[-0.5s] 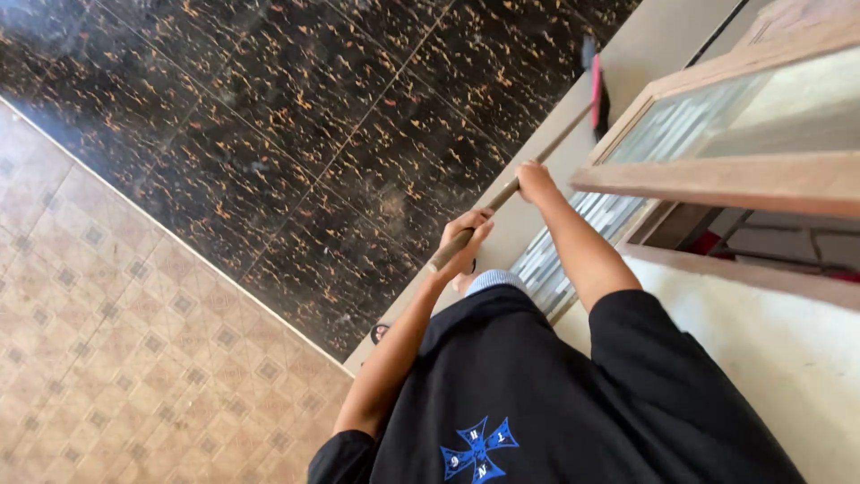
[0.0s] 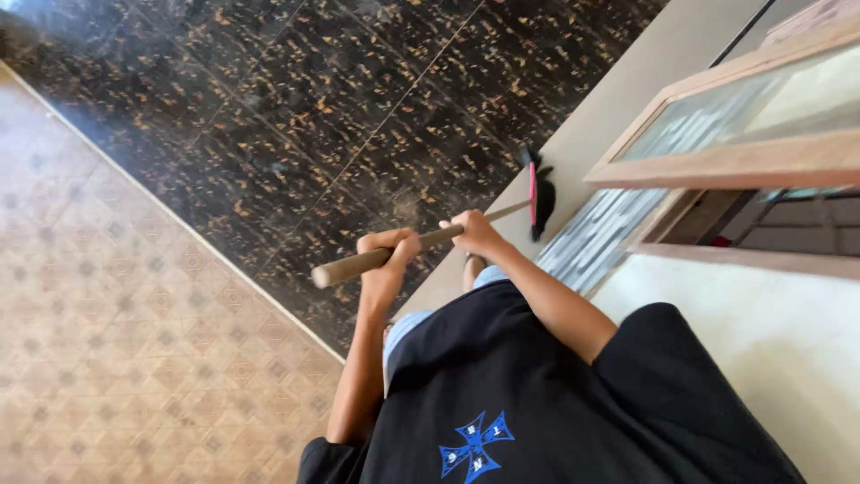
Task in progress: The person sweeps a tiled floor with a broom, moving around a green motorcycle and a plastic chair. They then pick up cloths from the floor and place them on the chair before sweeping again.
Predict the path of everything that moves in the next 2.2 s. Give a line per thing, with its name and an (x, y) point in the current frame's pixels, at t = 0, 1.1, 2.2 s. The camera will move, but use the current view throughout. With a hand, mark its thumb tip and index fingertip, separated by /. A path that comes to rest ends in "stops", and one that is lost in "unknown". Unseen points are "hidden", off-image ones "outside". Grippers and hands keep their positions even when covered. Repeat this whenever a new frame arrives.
broom with wooden handle and pink head: (460, 230) (261, 445) (257, 472)
left hand: (416, 244)/(409, 267) outside outside
right hand: (445, 229)/(462, 245) (296, 408)/(307, 415) (303, 426)/(308, 425)

